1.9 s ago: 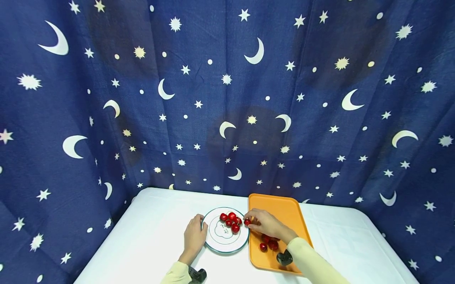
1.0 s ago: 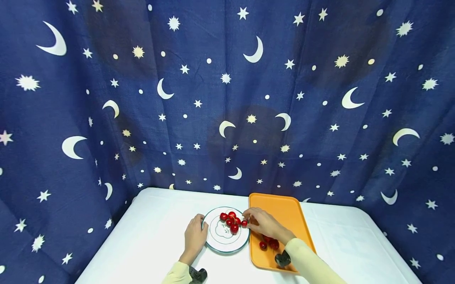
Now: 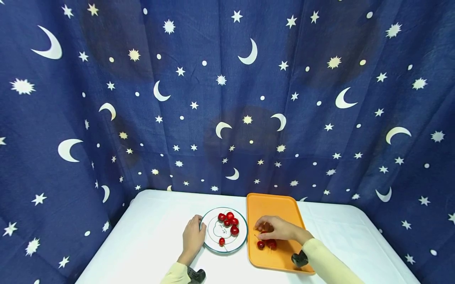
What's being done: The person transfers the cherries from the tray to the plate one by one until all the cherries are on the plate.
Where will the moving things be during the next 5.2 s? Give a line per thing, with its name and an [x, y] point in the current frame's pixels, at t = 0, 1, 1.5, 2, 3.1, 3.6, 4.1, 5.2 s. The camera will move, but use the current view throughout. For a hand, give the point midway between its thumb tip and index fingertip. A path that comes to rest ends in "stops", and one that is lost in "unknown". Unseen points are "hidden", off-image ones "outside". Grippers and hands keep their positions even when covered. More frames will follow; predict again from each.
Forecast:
small red cherry: hidden hidden hidden hidden [250, 227] [244, 225] [241, 225] [239, 229]
right hand: [265, 233] [263, 238] [264, 232] [265, 221] [251, 217] [247, 219] [252, 217] [259, 229]

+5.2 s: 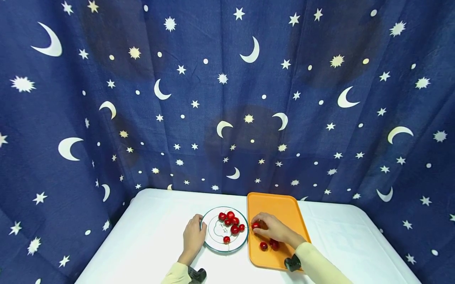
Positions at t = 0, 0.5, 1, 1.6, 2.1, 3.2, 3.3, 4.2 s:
dark red cherry: [255, 226] [250, 219] [244, 218] [242, 219] stops
small red cherry: [264, 246] [264, 246] [264, 246] [264, 246] [264, 246] [264, 239] [263, 236] [262, 222]
right hand: [260, 228] [255, 221] [249, 221] [247, 222] [259, 221] [266, 242] [266, 240] [266, 222]

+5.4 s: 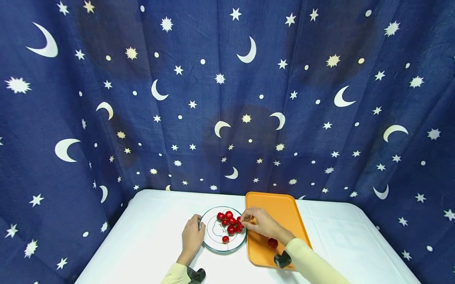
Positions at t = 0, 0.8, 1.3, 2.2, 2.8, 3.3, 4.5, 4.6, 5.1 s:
small red cherry: [240, 226] [236, 235] stops
large red cherry: [272, 242] [272, 242] [272, 242] [272, 241] [273, 238] [265, 226] [246, 214] [244, 214] [240, 216]
right hand: [249, 224] [246, 234] [252, 230] [275, 238] [275, 243] [269, 230] [252, 215] [251, 214] [248, 216]

